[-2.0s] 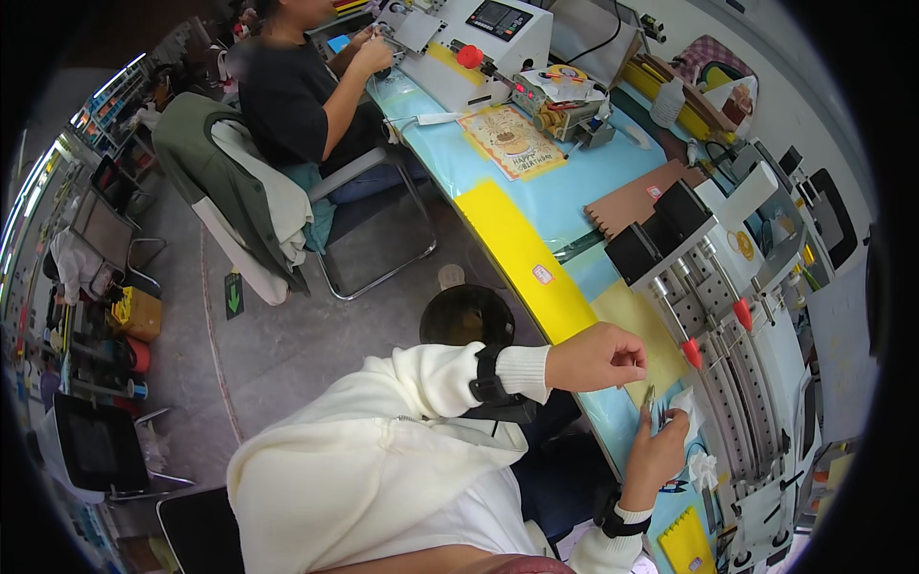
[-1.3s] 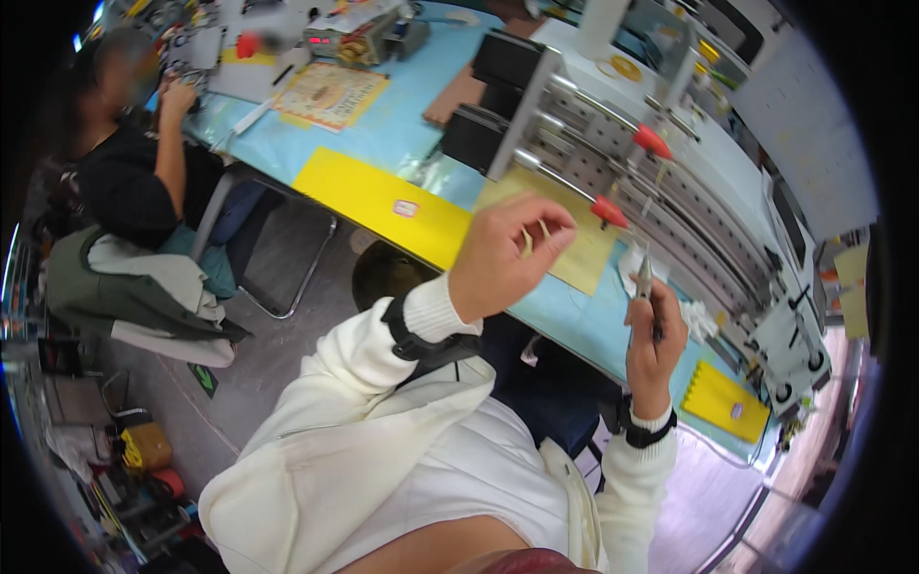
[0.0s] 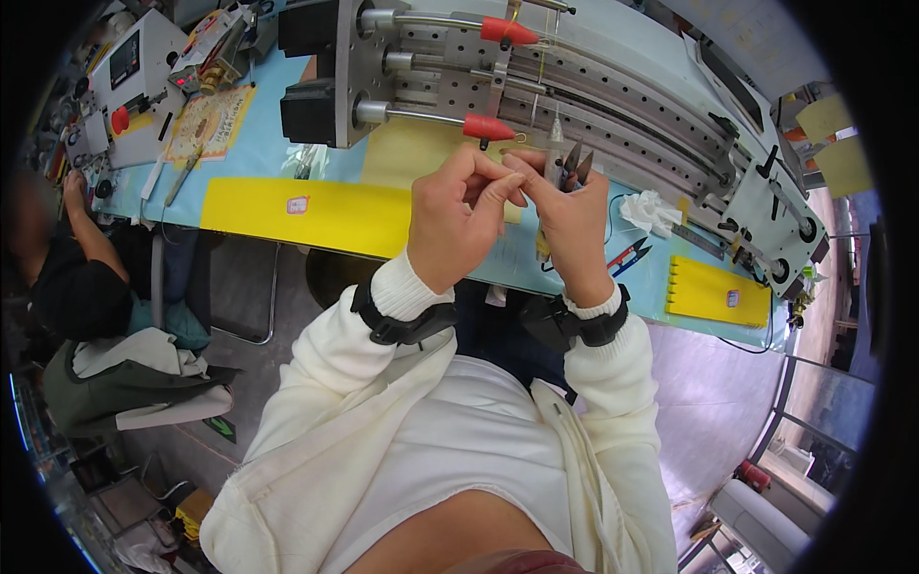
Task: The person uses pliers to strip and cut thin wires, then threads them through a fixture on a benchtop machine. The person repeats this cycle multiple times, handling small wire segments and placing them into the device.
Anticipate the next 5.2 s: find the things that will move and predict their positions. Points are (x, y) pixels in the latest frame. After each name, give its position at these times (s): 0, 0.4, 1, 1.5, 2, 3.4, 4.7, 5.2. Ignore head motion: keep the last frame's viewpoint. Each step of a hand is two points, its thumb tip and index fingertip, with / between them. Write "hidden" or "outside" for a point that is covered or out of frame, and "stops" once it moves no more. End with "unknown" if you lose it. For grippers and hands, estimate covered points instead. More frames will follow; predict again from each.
silver corded pen tool with yellow end: (553, 175) (545, 205) (545, 207) (544, 206) (554, 204) (589, 100) (574, 128) (582, 134)
dark metal snips (pliers): (576, 172) (562, 219) (563, 221) (566, 217) (580, 225) (618, 92) (598, 124) (609, 135)
left hand: (514, 179)/(504, 176) (518, 158)/(514, 149) (504, 175)/(501, 166) (504, 175)/(501, 166) (506, 173)/(500, 164) (512, 92)/(512, 92) (520, 88)/(518, 85) (521, 88)/(519, 84)
right hand: (514, 162)/(511, 157) (510, 201)/(511, 192) (526, 210)/(529, 173) (528, 206)/(531, 169) (540, 208)/(544, 175) (549, 65)/(552, 44) (550, 111)/(544, 80) (557, 120)/(553, 84)

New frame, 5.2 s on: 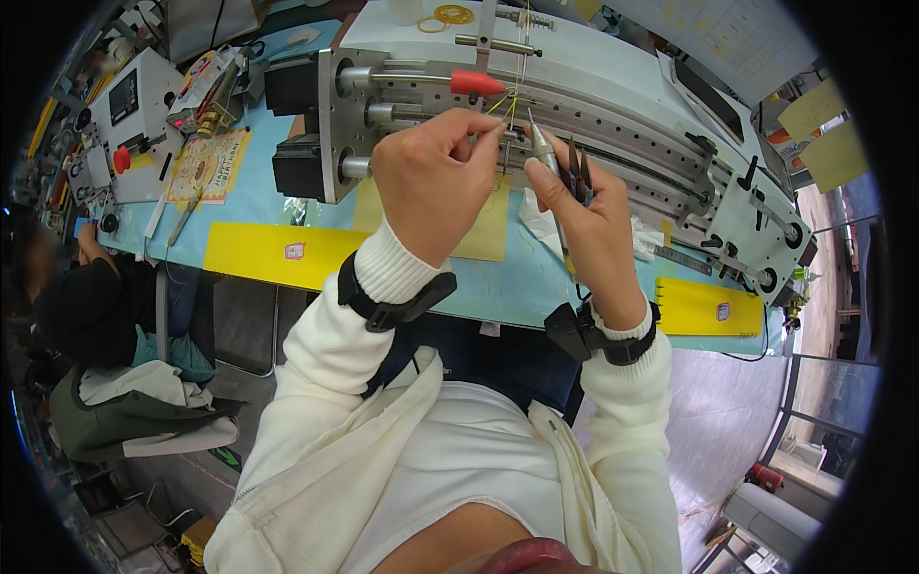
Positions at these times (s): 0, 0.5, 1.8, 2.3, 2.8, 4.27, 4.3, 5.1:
silver corded pen tool with yellow end: (551, 178) hidden (516, 270) stops
dark metal snips (pliers): (579, 175) (518, 250) (531, 208) (524, 205) (527, 206) (604, 200) (605, 194) (556, 143)
left hand: (494, 136)/(491, 132) (457, 216)/(469, 200) (500, 175)/(493, 174) (502, 172)/(489, 172) (500, 174)/(490, 174) (467, 142)/(445, 127) (487, 125)/(467, 112) (490, 126)/(483, 127)
right hand: (527, 167)/(524, 128) (500, 262)/(503, 217) (532, 214)/(521, 187) (531, 216)/(515, 185) (528, 221)/(518, 187) (590, 202)/(606, 166) (594, 196)/(611, 159) (545, 149)/(546, 114)

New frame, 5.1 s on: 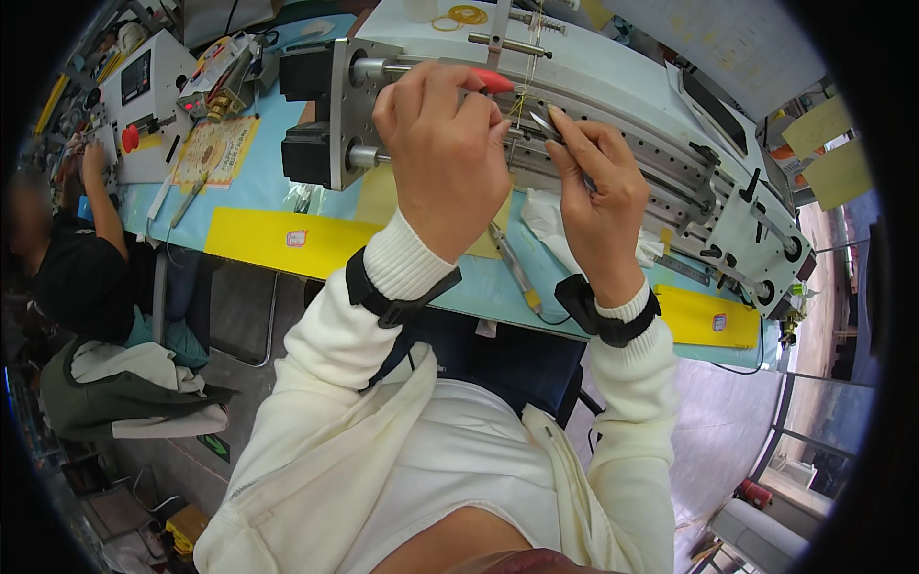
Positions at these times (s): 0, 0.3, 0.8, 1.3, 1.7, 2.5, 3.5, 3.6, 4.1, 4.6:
dark metal snips (pliers): (561, 143) (578, 149) (581, 153) (568, 131) (545, 168) (560, 177) (567, 132) (563, 129) (555, 121) (553, 121)
left hand: (498, 123)/(490, 123) (468, 129)/(465, 126) (511, 117)/(511, 107) (506, 127)/(502, 133) (504, 118)/(497, 122) (534, 111)/(520, 103) (525, 76)/(517, 71) (529, 73)/(518, 67) (522, 68)/(513, 64) unknown
right hand: (551, 149)/(552, 114) (554, 149)/(560, 122) (561, 154)/(569, 126) (543, 110)/(539, 89) (537, 118)/(525, 130) (556, 128)/(539, 152) (561, 143)/(556, 105) (559, 138)/(552, 104) (556, 134)/(547, 100) (553, 132)/(543, 98)

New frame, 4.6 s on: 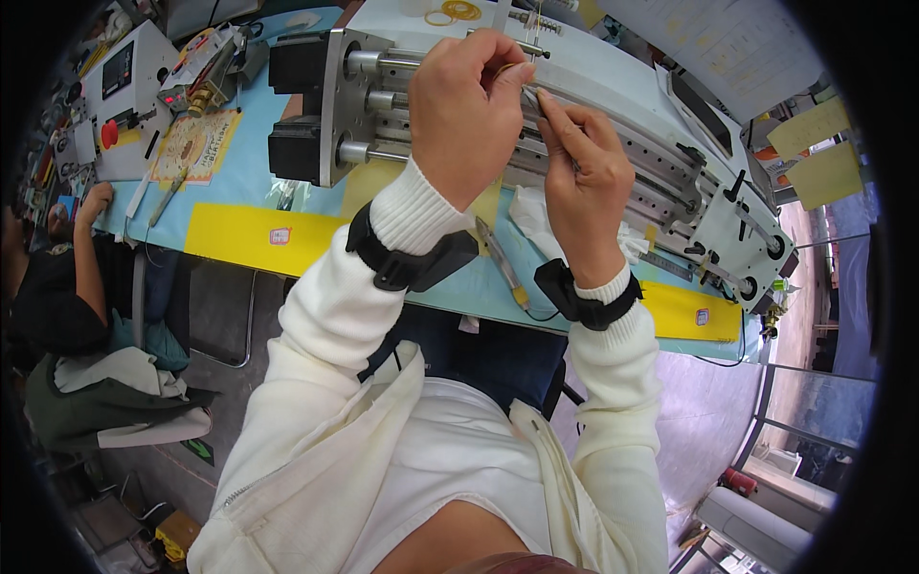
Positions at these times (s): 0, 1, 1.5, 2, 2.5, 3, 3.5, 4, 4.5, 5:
dark metal snips (pliers): (547, 121) (707, 265) (731, 306) (725, 287) (714, 297) (704, 300) (700, 305) (642, 300) (555, 195) (506, 217)
right hand: (547, 131)/(539, 97) (689, 245)/(707, 229) (715, 282)/(754, 277) (722, 274)/(749, 253) (711, 279)/(738, 262) (695, 272)/(725, 256) (681, 272)/(720, 247) (579, 290)/(621, 223) (515, 195)/(526, 170) (470, 212)/(470, 205)

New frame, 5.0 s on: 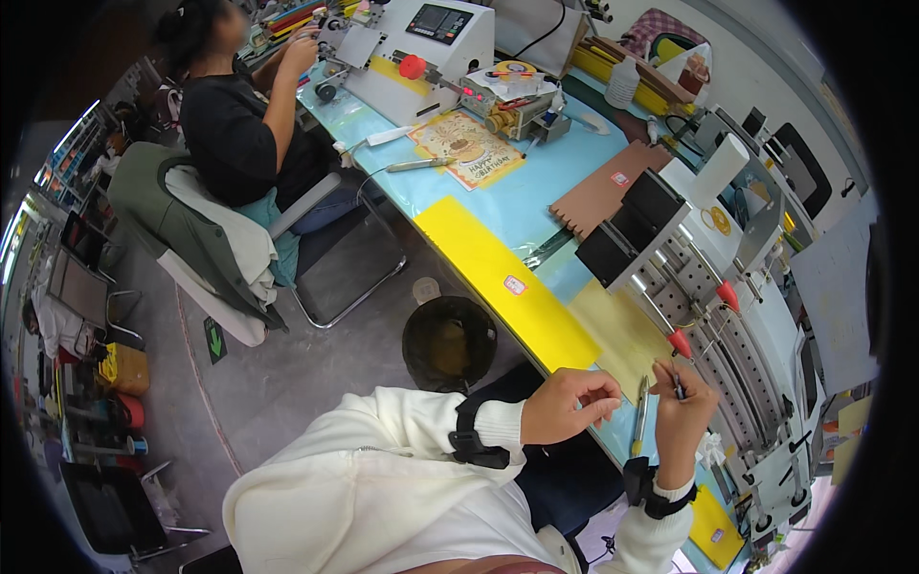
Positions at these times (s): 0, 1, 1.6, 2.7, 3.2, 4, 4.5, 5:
dark metal snips (pliers): (678, 387) (579, 380) (577, 378) (568, 386) (606, 432) (789, 506) (788, 495) (776, 500)
left hand: (615, 407)/(613, 405) (439, 253)/(437, 254) (436, 254)/(428, 252) (546, 349)/(551, 350) (469, 241)/(494, 230) (783, 451)/(789, 444) (789, 441)/(787, 436) (776, 471)/(772, 469)
right hand: (660, 370)/(662, 366) (558, 367)/(561, 360) (551, 363)/(555, 353) (539, 372)/(542, 366) (578, 417)/(587, 399) (788, 483)/(812, 484) (788, 478)/(823, 470) (779, 483)/(807, 471)

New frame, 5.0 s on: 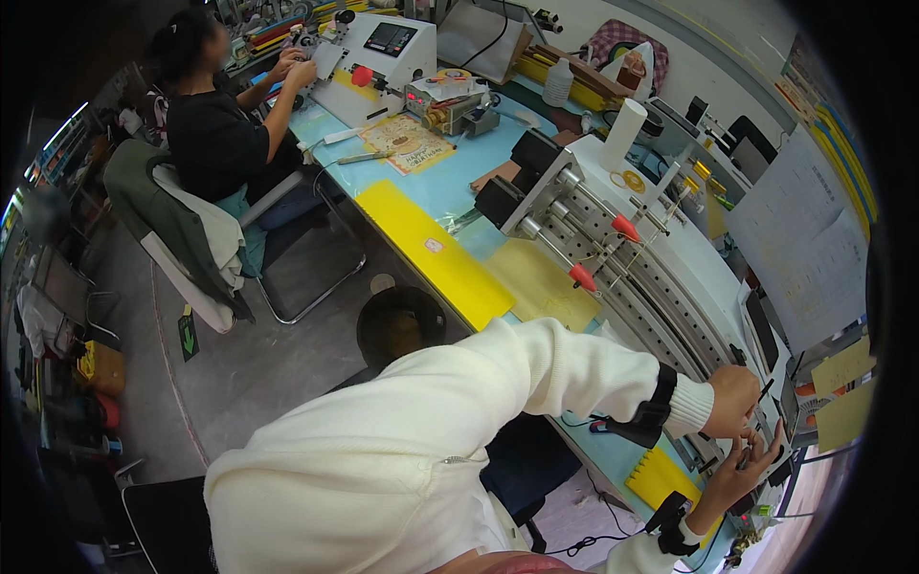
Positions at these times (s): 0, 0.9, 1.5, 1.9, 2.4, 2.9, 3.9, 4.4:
dark metal snips (pliers): (745, 456) (720, 447) (657, 388) (656, 376) (691, 288) (621, 272) (475, 328) (494, 326)
left hand: (736, 423)/(732, 421) (681, 409)/(672, 411) (612, 361)/(609, 363) (602, 354)/(602, 357) (575, 322)/(574, 323) (532, 304)/(533, 305) (376, 233)/(378, 231) (378, 233)/(372, 231)
right hand: (745, 438)/(778, 422) (708, 420)/(765, 394) (626, 370)/(694, 321) (619, 349)/(695, 313) (649, 272)/(668, 259) (594, 261)/(596, 252) (473, 323)/(467, 309) (469, 316)/(470, 310)

